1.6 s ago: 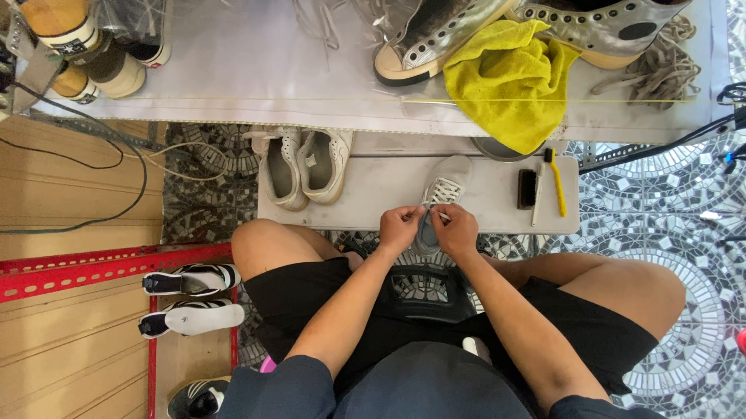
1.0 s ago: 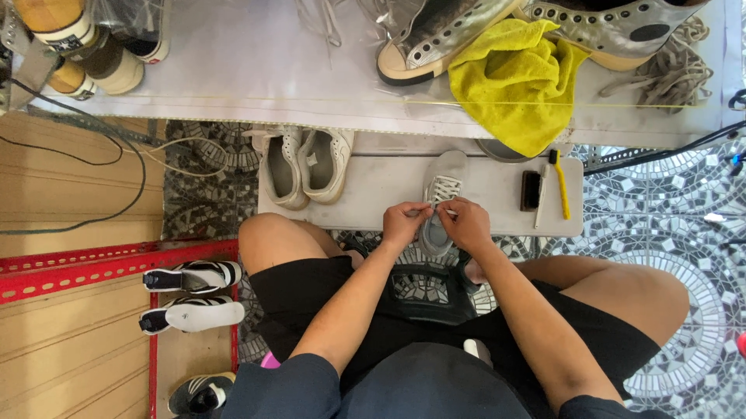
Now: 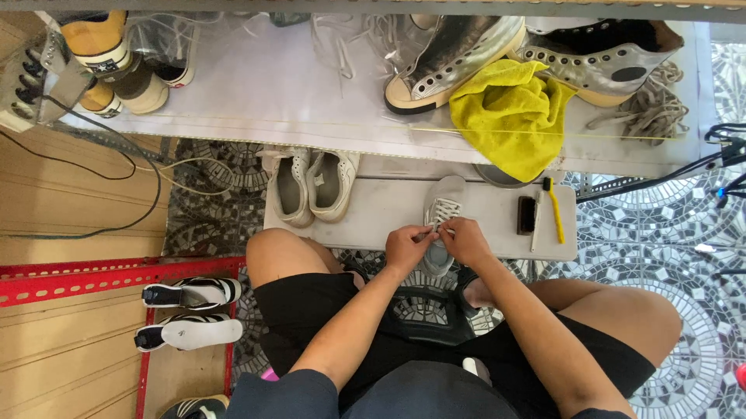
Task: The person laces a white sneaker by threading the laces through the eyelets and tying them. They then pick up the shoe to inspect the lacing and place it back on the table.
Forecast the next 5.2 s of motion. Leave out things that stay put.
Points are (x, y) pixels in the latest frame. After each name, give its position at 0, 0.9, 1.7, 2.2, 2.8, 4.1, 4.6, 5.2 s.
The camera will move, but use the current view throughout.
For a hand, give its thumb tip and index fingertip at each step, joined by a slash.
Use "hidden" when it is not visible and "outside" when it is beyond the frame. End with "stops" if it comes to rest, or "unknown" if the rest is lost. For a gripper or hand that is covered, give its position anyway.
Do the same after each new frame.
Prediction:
left hand: (436, 234)/(431, 228) (432, 233)/(432, 231) (417, 229)/(421, 228) stops
right hand: (441, 228)/(441, 230) (440, 230)/(441, 239) (421, 227)/(424, 230) (426, 227)/(430, 237) (416, 228)/(423, 237) (421, 234)/(420, 234) (419, 229)/(418, 231) (425, 227)/(425, 228)

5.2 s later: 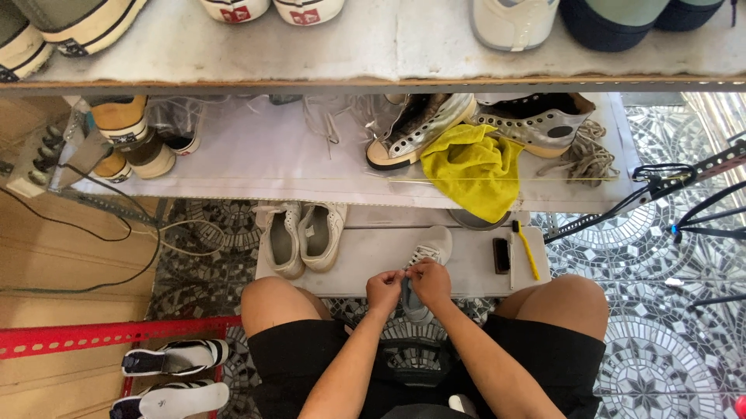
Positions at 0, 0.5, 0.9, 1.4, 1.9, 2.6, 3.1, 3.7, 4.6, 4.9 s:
left hand: (403, 270)/(401, 273) (414, 271)/(411, 274) (409, 270)/(409, 275) (416, 270)/(415, 274) (415, 274)/(413, 277) (412, 271)/(410, 275) (407, 280)/(407, 289) (413, 277)/(411, 283) (398, 282)/(396, 287) (385, 288)/(384, 291)
right hand: (409, 271)/(409, 272) (420, 273)/(420, 275) (420, 277)/(421, 278) (424, 273)/(429, 276) (452, 248)/(452, 251) (452, 254)/(460, 254) (459, 243)/(463, 239) (452, 247)/(462, 250) (429, 279)/(441, 280) (430, 280)/(440, 280)

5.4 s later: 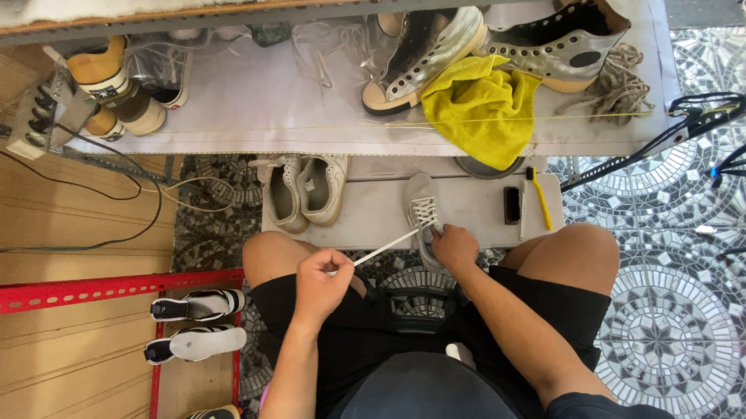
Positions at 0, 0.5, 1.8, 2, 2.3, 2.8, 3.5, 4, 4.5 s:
white shoelace: (414, 228) (421, 219) (425, 211) (425, 212) (426, 214) stops
left hand: (348, 267)/(350, 272) (389, 247)/(383, 246) (418, 230)/(418, 227) (416, 230)/(420, 228) (416, 228)/(421, 227) (422, 233)/(417, 230) (423, 231)/(424, 241) (419, 235)/(420, 239) (410, 237)/(412, 243)
right hand: (435, 234)/(444, 236) (430, 231)/(442, 207) (428, 226)/(426, 222) (427, 230)/(427, 227) (431, 230)/(430, 228) (425, 232)/(426, 234) (427, 219)/(435, 226) (428, 244)/(438, 209) (440, 233)/(443, 220)

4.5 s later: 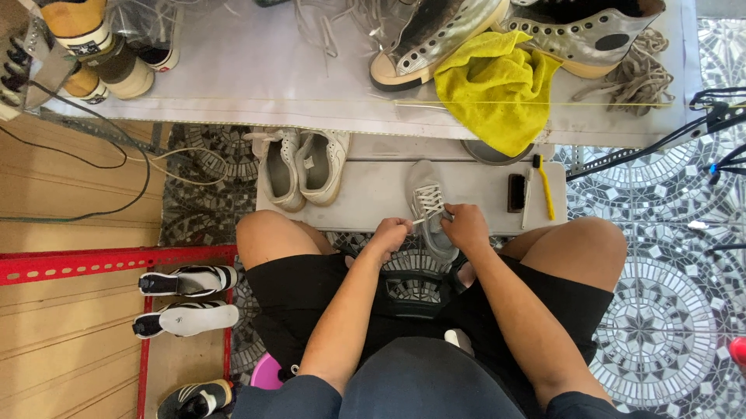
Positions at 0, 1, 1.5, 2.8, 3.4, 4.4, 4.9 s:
left hand: (411, 222)/(411, 227) (432, 230)/(415, 220) (422, 228)/(412, 222) (417, 213)/(418, 214) (424, 226)/(418, 211) (411, 217)/(412, 222) (412, 215)/(409, 214)
right hand: (442, 219)/(445, 206) (430, 218)/(430, 220) (432, 217)/(433, 215) (422, 219)/(426, 217) (429, 213)/(426, 219) (421, 224)/(444, 200) (434, 213)/(442, 205)

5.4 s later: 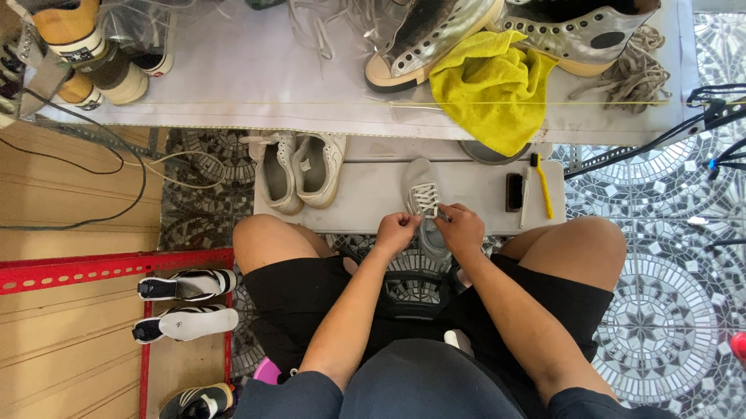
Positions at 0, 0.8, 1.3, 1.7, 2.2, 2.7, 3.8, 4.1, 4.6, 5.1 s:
white shoelace: (424, 199) (424, 204) (425, 201) (424, 200) (424, 200) (422, 202) (432, 198) (429, 196) (439, 205) (430, 199)
left hand: (420, 218)/(418, 223) (397, 236)/(396, 238) (393, 223)/(391, 225) (424, 220)/(421, 217) (420, 218)/(419, 220) (423, 220)/(418, 219) (417, 226)/(410, 221) (419, 223)/(409, 220) (420, 224)/(415, 224) (423, 222)/(416, 224)
right hand: (438, 216)/(438, 204) (438, 211)/(439, 206) (438, 212)/(443, 206) (435, 213)/(438, 199) (426, 219)/(430, 217) (423, 221)/(428, 224) (443, 204)/(441, 212) (423, 214)/(424, 215) (452, 199)/(452, 212) (430, 216)/(431, 219)

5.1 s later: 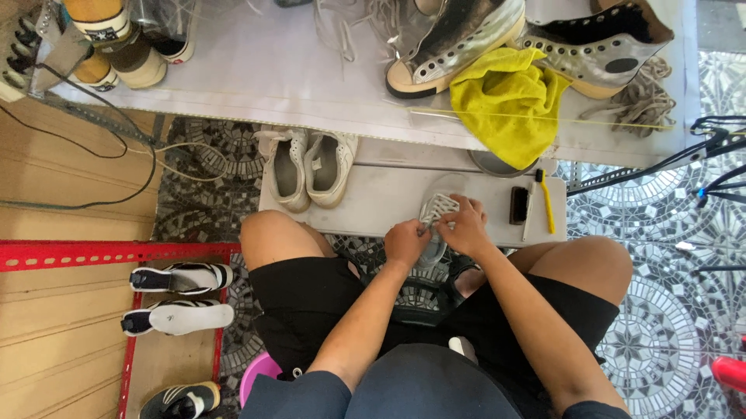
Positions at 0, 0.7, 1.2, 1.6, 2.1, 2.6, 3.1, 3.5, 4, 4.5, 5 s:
white shoelace: (438, 208) (435, 204) (440, 206) (444, 209) (442, 204) (441, 204) (443, 206) (451, 206) (475, 217) (484, 221) (489, 210)
left hand: (430, 231)/(423, 232) (428, 230)/(420, 229) (428, 230)/(421, 230) (427, 229)/(419, 225) (429, 224)/(427, 218) (427, 221)/(430, 217) (428, 219)/(426, 216) (434, 220)/(436, 217) (453, 224)/(452, 222) (451, 222)/(447, 228) (469, 222)/(464, 219)
right hand: (437, 225)/(439, 228) (435, 222)/(435, 222) (443, 219)/(443, 221) (465, 228)/(468, 227) (435, 220)/(435, 221) (435, 220)/(435, 224) (434, 228)/(438, 232) (474, 204)/(468, 205) (529, 196)/(523, 204) (543, 199)/(533, 211) (581, 182)/(570, 172)

